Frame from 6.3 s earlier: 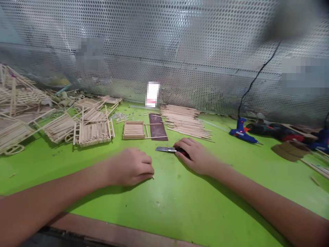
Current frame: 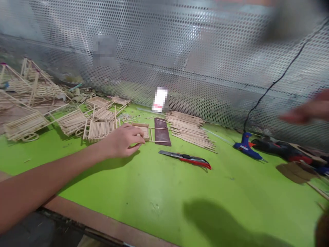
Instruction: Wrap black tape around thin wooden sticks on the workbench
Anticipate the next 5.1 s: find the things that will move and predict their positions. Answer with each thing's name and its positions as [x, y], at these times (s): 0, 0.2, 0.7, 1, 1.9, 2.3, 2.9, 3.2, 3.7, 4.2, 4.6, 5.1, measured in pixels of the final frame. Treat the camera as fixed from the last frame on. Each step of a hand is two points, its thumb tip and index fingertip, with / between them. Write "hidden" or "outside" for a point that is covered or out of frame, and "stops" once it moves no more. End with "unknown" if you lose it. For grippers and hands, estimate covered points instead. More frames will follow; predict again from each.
thin wooden stick: hidden hidden hidden hidden [175, 123] [175, 120] [176, 127] [173, 138] [172, 154] [160, 179] [156, 176] [156, 176]
left hand: [140, 144]/[144, 145] [139, 145]/[144, 145] [139, 146]/[144, 146] [140, 146]/[144, 147] [141, 147]/[144, 148] [140, 147]/[144, 148] [141, 147]/[144, 148] [140, 148]/[144, 148] [140, 149]/[143, 149] [139, 150]/[143, 150] [141, 153]/[144, 153] [140, 154]/[143, 154]

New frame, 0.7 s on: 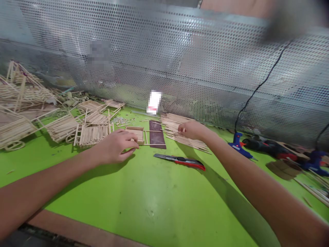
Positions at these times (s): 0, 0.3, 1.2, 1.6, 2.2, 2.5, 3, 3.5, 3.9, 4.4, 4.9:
red and black utility knife: [180, 161] [180, 161] [180, 161] [180, 161] [180, 161] [180, 161] [180, 161] [180, 161] [180, 161] [175, 159] [172, 173]
thin wooden stick: hidden hidden [169, 125] [169, 122] [167, 131] [164, 142] [166, 157] [155, 183] [150, 180] stops
left hand: [134, 149]/[138, 149] [135, 150]/[139, 150] [135, 150]/[139, 151] [134, 150]/[139, 151] [135, 150]/[139, 151] [135, 151]/[139, 152] [134, 152]/[138, 152] [134, 154]/[138, 153] [136, 156]/[139, 157] stops
right hand: [181, 133]/[180, 133] [179, 134]/[178, 134] [177, 129]/[179, 129] [176, 123]/[177, 125] [176, 122]/[178, 126] [171, 131]/[172, 135] [159, 163]/[156, 164] [159, 168]/[153, 164] [176, 158]/[176, 155] [178, 162]/[178, 157] [170, 175]/[169, 175]

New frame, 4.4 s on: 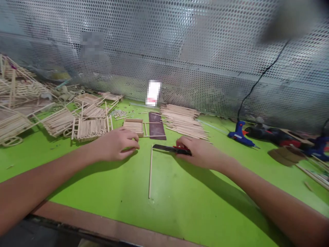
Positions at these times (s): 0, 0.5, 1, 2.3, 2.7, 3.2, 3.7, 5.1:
red and black utility knife: [176, 150] [172, 164] [166, 177] [166, 177] [166, 178] [166, 177] [166, 177] [156, 178]
thin wooden stick: [151, 172] [151, 172] [151, 172] [151, 172] [151, 172] [151, 172] [151, 172] [148, 160]
left hand: [135, 150]/[138, 150] [135, 149]/[138, 150] [137, 153]/[135, 155] [144, 165]/[124, 157] [142, 154]/[135, 159] [143, 158]/[127, 160] [145, 161]/[138, 157] [150, 178]/[142, 177]
right hand: [179, 153]/[179, 148] [171, 165]/[170, 165] [165, 178]/[166, 180] [165, 178]/[166, 179] [165, 179]/[168, 180] [165, 179]/[167, 180] [165, 179]/[167, 180] [167, 180]/[167, 186]

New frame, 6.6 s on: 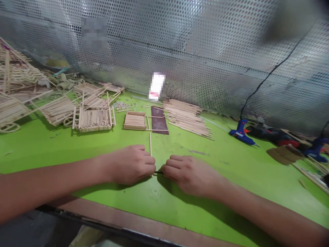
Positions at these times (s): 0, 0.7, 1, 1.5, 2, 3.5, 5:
red and black utility knife: [161, 173] [153, 171] [157, 171] [155, 170] [154, 170] [151, 169] [151, 168]
left hand: [151, 171]/[144, 174] [143, 170]/[139, 170] [144, 176]/[156, 163] [142, 178]/[156, 164] [144, 179]/[156, 164] [143, 172]/[151, 171] [146, 169]/[140, 170]
right hand: [168, 173]/[167, 179] [159, 173]/[161, 177] [165, 172]/[166, 177] [164, 172]/[163, 175] [164, 172]/[162, 174] [159, 173]/[157, 173] [158, 171]/[157, 174]

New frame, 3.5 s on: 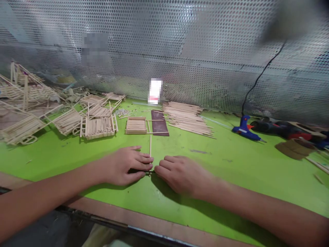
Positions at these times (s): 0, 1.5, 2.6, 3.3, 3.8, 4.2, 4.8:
left hand: [145, 174]/[154, 172] [148, 171]/[143, 173] [147, 175]/[150, 168] [144, 174]/[149, 169] [142, 171]/[138, 174] stops

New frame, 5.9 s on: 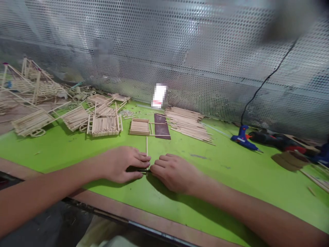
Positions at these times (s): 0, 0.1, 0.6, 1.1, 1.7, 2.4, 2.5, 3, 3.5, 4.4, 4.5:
red and black utility knife: [149, 171] [149, 170] [151, 171] [151, 171] [148, 171] [187, 164] [183, 158] [181, 140] [194, 148] stops
thin wooden stick: [147, 154] [147, 153] [147, 154] [146, 154] [145, 153] [161, 138] [158, 139] [141, 148] [144, 150] stops
left hand: [143, 175]/[151, 171] [143, 175]/[151, 170] [142, 173]/[151, 171] [145, 169]/[139, 171] [141, 169]/[136, 172] [167, 142]/[154, 151] [166, 144]/[154, 153] [161, 156]/[153, 157] [164, 158]/[155, 161] [163, 162]/[156, 163] [163, 164]/[156, 164]
right hand: [155, 173]/[155, 174] [156, 173]/[156, 175] [158, 173]/[159, 175] [157, 172]/[158, 175] [155, 173]/[155, 175] [173, 143]/[169, 149] [176, 134]/[173, 140] [176, 138]/[175, 137] [163, 151]/[172, 164] [168, 144]/[170, 153] [166, 146]/[166, 151]

